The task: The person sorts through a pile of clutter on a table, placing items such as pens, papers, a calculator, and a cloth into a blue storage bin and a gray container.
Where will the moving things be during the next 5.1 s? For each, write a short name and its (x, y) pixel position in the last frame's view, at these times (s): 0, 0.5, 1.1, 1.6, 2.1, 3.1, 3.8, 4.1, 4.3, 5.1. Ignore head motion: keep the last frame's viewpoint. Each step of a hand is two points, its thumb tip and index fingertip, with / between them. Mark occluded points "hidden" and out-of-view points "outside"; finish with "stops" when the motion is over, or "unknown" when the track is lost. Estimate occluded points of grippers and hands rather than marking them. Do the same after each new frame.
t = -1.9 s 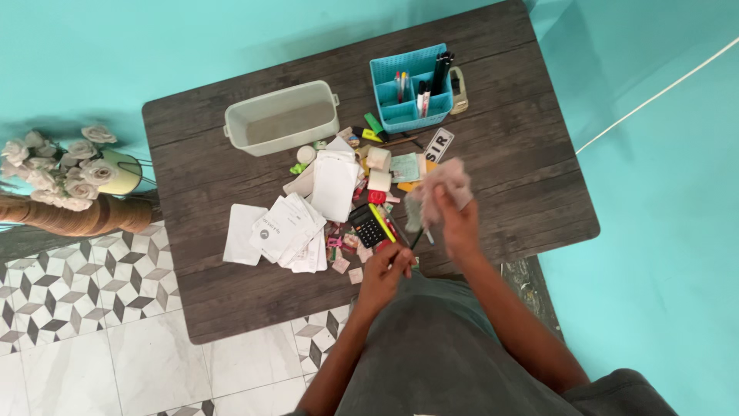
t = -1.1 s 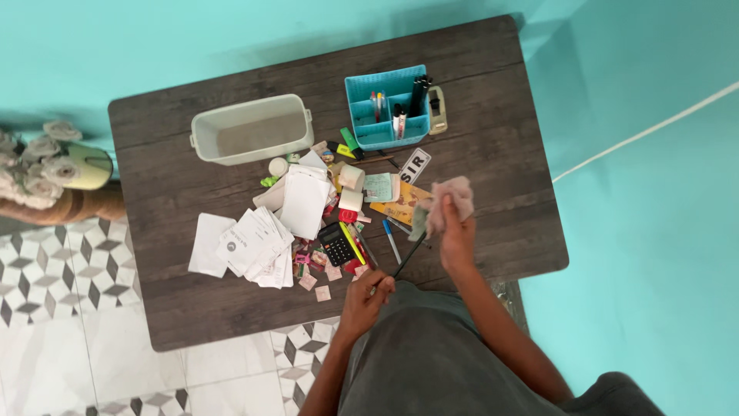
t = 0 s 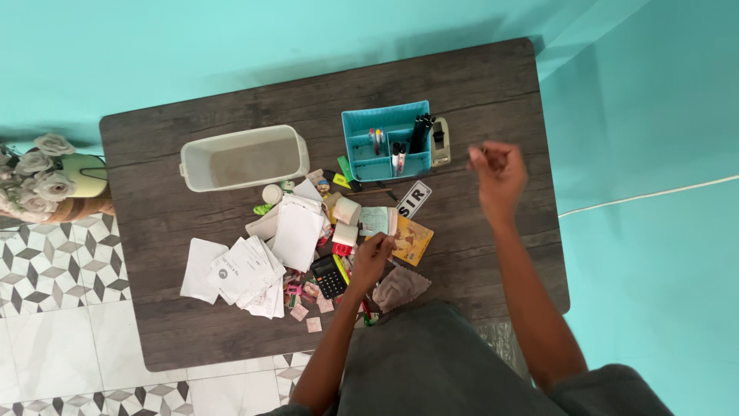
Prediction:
pinkish-gray cloth: (400, 288) (400, 288) (400, 288) (390, 293) (389, 278) (363, 326) (358, 286) (365, 275) (358, 282) (356, 276)
black pencil: (471, 162) (433, 132) stops
white pen with blue cap: (381, 273) (381, 273) (381, 273) hidden hidden hidden hidden (343, 334) (334, 338) (329, 342)
left hand: (391, 238)/(392, 249) (381, 251)/(382, 261) (370, 253)/(367, 254) (374, 273)/(369, 259) (367, 289)/(370, 266) (333, 346)/(334, 338) (348, 313)/(351, 311) (342, 335)/(348, 334) (337, 342)/(340, 344) (334, 340)/(330, 337)
right hand: (473, 153)/(483, 147) (438, 126)/(448, 122) (440, 142)/(451, 138) (398, 307)/(388, 289) (393, 281)/(392, 279) (357, 347)/(366, 334) (356, 305)/(353, 296) (355, 297)/(355, 287) (346, 302)/(351, 285) (347, 299)/(347, 285)

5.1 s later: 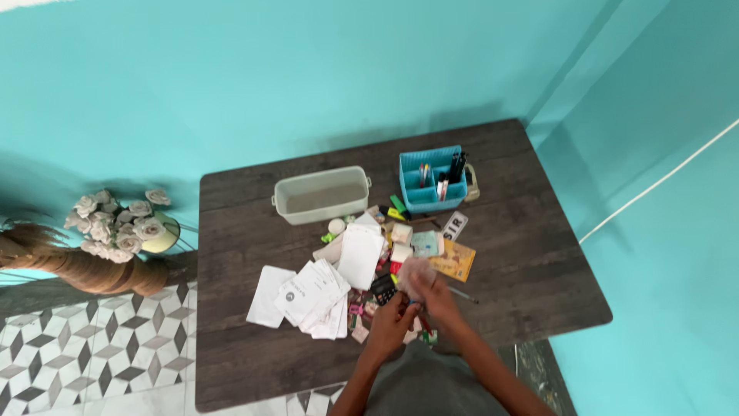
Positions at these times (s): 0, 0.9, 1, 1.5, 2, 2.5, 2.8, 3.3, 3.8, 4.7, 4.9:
pinkish-gray cloth: (416, 276) (421, 278) (441, 258) (440, 255) (431, 263) (440, 262) (429, 281) (470, 274) (433, 294) (467, 291) (471, 302)
white pen with blue cap: (413, 303) (423, 298) (424, 297) (421, 295) (419, 291) (409, 280) (413, 293) (405, 280) (417, 280) (405, 207) (398, 180)
left hand: (416, 305)/(409, 310) (416, 308)/(413, 311) (420, 313)/(417, 320) (423, 311)/(412, 311) (413, 297)/(419, 306) (400, 288)/(397, 288) (419, 297)/(412, 291) (387, 280)/(385, 271) (421, 284)/(423, 269) (397, 205)/(392, 198) (389, 179)/(386, 172)
right hand: (418, 277)/(413, 275) (418, 272)/(415, 269) (436, 256)/(429, 256) (434, 252)/(428, 252) (428, 258)/(421, 262) (440, 258)/(431, 257) (427, 279)/(420, 278) (472, 267)/(464, 263) (436, 283)/(428, 291) (462, 272)/(457, 280) (465, 284)/(460, 291)

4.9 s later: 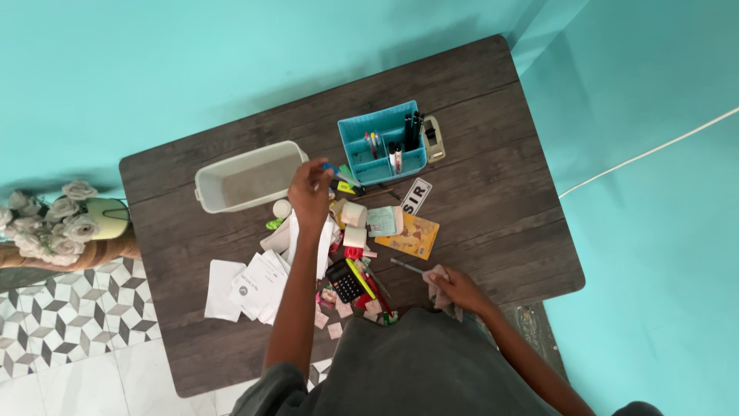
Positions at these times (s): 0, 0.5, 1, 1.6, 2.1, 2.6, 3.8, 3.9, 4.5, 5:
pinkish-gray cloth: (441, 289) (440, 282) (438, 283) (438, 280) (443, 289) (422, 299) (356, 295) (364, 294) (381, 281) (373, 291)
white pen with blue cap: (338, 173) (356, 142) stops
gray-white pen: (406, 266) (406, 266) (406, 266) (406, 266) (415, 269) (419, 265) hidden hidden (349, 348) (344, 372)
left hand: (329, 172)/(323, 162) (352, 145)/(349, 134) (359, 145)/(356, 133) (356, 159)/(347, 136) (393, 273)/(398, 260) (407, 288)/(404, 279) (345, 328)/(344, 317) (350, 332)/(349, 327) (358, 346)/(351, 334) (355, 369)/(350, 348)
right hand: (433, 274)/(430, 277) (433, 269)/(432, 275) (431, 270)/(431, 273) (429, 267)/(430, 271) (436, 276)/(439, 278) (425, 279)/(417, 276) (355, 302)/(353, 290) (364, 294)/(363, 283) (384, 277)/(381, 272) (377, 281)/(372, 272)

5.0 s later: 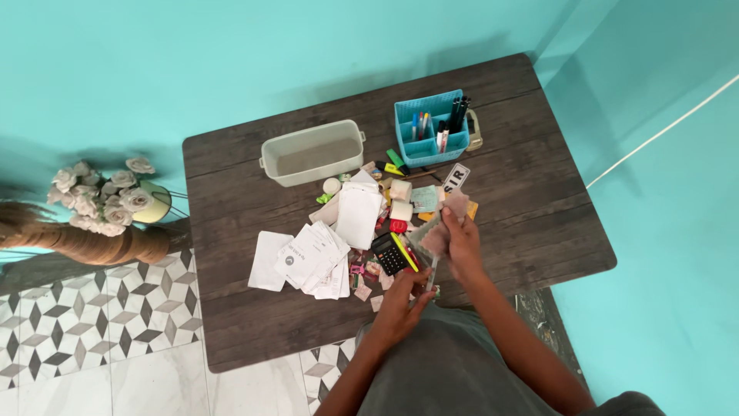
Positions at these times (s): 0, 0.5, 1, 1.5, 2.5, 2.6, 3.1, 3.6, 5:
pinkish-gray cloth: (443, 225) (416, 239) (422, 274) (460, 227) (433, 233) (421, 239) (427, 241) (451, 237) (462, 266)
gray-white pen: (432, 274) (409, 269) (389, 265) (438, 266) (421, 252) (416, 260) (426, 263) (436, 265) (460, 205)
left hand: (432, 291)/(427, 271) (411, 274)/(402, 266) (379, 268)/(377, 250) (429, 289)/(423, 291) (418, 272)/(412, 279) (417, 268)/(411, 277) (420, 272)/(415, 280) (432, 282)/(421, 287) (448, 225)/(445, 231)
right hand: (449, 211)/(441, 210) (413, 242)/(409, 244) (416, 273)/(410, 265) (460, 226)/(450, 223) (448, 227)/(425, 232) (438, 234)/(417, 238) (431, 238)/(420, 235) (467, 215)/(449, 223) (471, 245)/(467, 242)

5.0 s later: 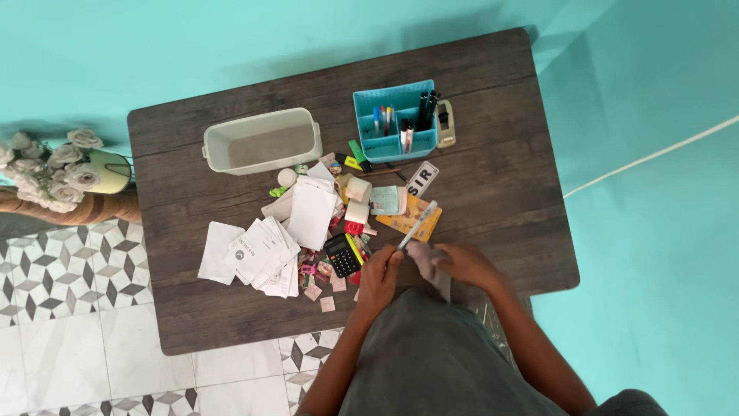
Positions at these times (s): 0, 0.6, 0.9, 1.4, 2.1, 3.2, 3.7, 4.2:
pinkish-gray cloth: (428, 265) (431, 266) (431, 266) (431, 266) (431, 266) (431, 264) (438, 265) (397, 269)
gray-white pen: (417, 226) (409, 168) (399, 106) (382, 116) (385, 125) stops
red pen: hidden hidden hidden hidden hidden (368, 262) (367, 266) (349, 281)
left hand: (398, 252)/(396, 255) (393, 199)/(389, 190) (396, 188)/(385, 171) (390, 221)/(387, 212) (385, 238)/(379, 231) (380, 282)/(379, 270) (374, 288)/(371, 278) (348, 289)/(341, 267)
right hand: (433, 257)/(433, 248) (426, 156)/(422, 148) (411, 109)/(408, 97) (388, 122)/(387, 114) (439, 193)/(431, 187) (436, 287)/(435, 286) (437, 290)/(440, 269) (403, 272)/(401, 269)

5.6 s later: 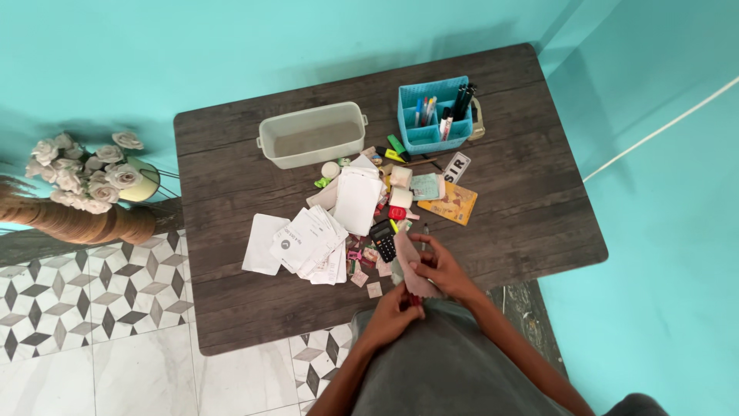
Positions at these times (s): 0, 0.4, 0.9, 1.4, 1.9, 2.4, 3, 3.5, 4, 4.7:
pinkish-gray cloth: (410, 266) (403, 267) (405, 264) (435, 240) (419, 257) (427, 250) (423, 260) (420, 269) (410, 243) (432, 230)
red pen: (413, 299) (413, 307) (415, 307) (432, 207) (413, 217) (419, 207) (406, 237) (393, 266) (402, 248) (414, 260)
left hand: (421, 309)/(420, 293) (419, 329)/(417, 320) (414, 306)/(420, 305) (451, 325)/(452, 315) outside outside (450, 279)/(445, 261) (395, 272)/(397, 270) (391, 253)/(402, 254) (415, 262)/(417, 265)
right hand: (413, 264)/(411, 242) (409, 265)/(406, 259) (409, 260)/(408, 240) (448, 232)/(439, 224) (425, 242)/(417, 243) (436, 231)/(426, 236) (422, 254)/(413, 256) (423, 268)/(424, 258) (426, 246)/(416, 240) (440, 218)/(425, 225)

